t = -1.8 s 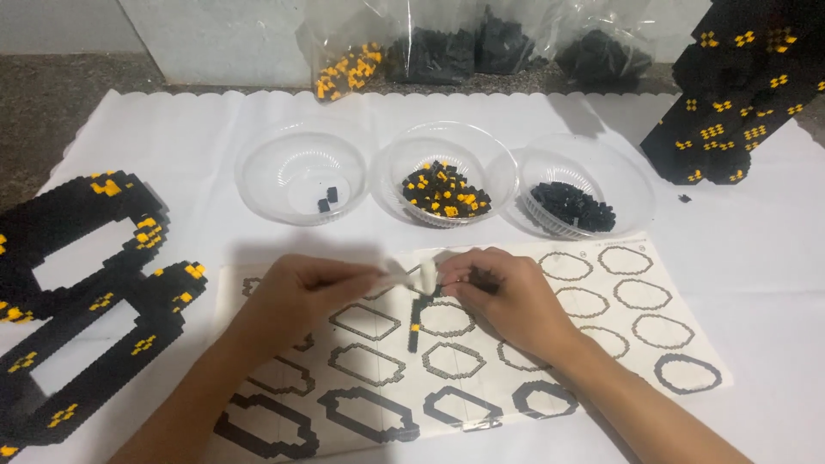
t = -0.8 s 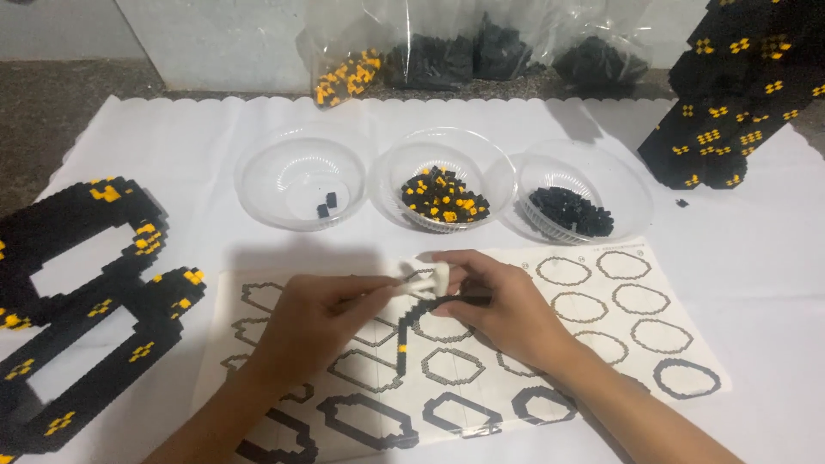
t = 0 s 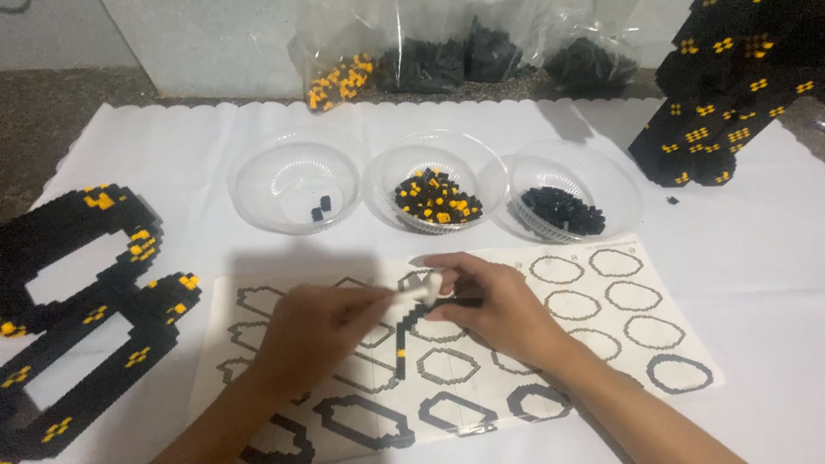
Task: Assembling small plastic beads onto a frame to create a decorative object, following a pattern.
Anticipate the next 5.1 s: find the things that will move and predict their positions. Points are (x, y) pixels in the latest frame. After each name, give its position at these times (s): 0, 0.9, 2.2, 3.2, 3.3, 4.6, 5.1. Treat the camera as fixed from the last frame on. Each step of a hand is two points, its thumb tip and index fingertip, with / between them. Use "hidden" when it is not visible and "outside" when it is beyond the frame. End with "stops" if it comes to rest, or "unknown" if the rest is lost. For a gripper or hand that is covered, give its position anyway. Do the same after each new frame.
small white plastic hammer: (415, 293) (403, 313) (383, 358) (387, 278) (387, 278) hidden hidden
bent black bead strip with a yellow bead: (423, 308) (434, 306) (426, 304) (437, 283) (437, 278) (445, 256) (439, 253)
left hand: (386, 303)/(396, 294) (361, 310)/(373, 301) (359, 334)/(368, 329) (409, 314)/(414, 305) (406, 305)/(412, 303) (404, 296)/(412, 294) (401, 295)/(406, 296)
right hand: (429, 319)/(421, 264) (436, 317)/(423, 284) (439, 310)/(422, 290) (450, 294)/(443, 259) (447, 292)/(447, 256) (409, 325)/(408, 335) (411, 328)/(410, 324)

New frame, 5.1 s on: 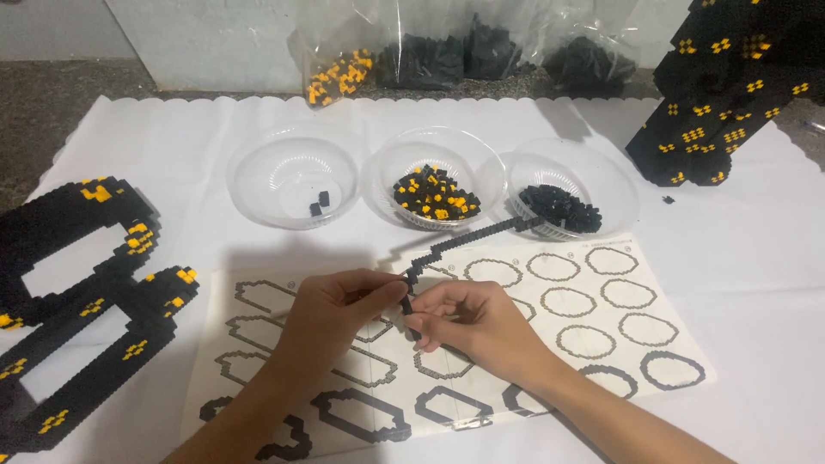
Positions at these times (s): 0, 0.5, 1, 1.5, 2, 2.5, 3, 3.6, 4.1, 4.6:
bent black bead strip with a yellow bead: (438, 249) (438, 250) (436, 249) (409, 217) (397, 205) (409, 218) (411, 219) (412, 216) (260, 163) (270, 163)
small black bead piece: (336, 288) (336, 288) (336, 288) (336, 288) (336, 288) (336, 288) (336, 288) (336, 288) (336, 288) (354, 282)
left hand: (400, 290)/(405, 290) (400, 289)/(403, 290) (401, 290)/(407, 287) (381, 275)/(386, 263) (369, 264)/(370, 251) (379, 271)/(379, 260) (380, 271)/(381, 260) (380, 270)/(380, 261) (264, 226)/(275, 232) (267, 223)/(275, 221)
right hand: (410, 323)/(408, 319) (410, 324)/(409, 321) (412, 324)/(408, 318) (467, 264)/(468, 244) (606, 174)/(606, 176) (656, 168)/(653, 168) (645, 170)/(644, 170) (579, 206)/(571, 192) (393, 212)/(372, 204) (338, 292)/(321, 293)

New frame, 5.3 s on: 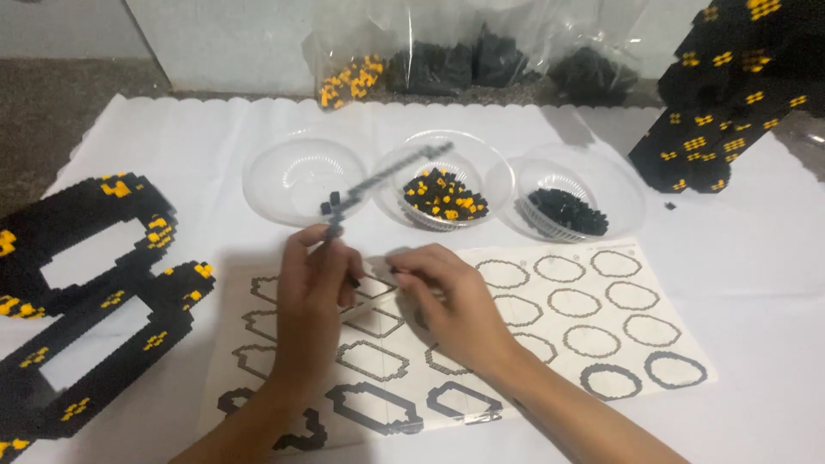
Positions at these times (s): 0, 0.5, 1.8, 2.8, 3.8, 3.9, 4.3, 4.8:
bent black bead strip with a yellow bead: (358, 192) (419, 216) (423, 215) (427, 217) (413, 207) stops
small black bead piece: (393, 269) (426, 272) hidden hidden hidden hidden hidden hidden
left hand: (339, 245)/(345, 243) (397, 272)/(406, 255) (399, 282)/(401, 259) (402, 284)/(404, 262) (414, 292)/(413, 277) (413, 292)/(416, 280) stops
right hand: (403, 277)/(386, 265) (429, 284)/(416, 273) (406, 316)/(400, 305) (403, 323)/(403, 289) (409, 310)/(407, 279) (410, 311)/(408, 280) stops

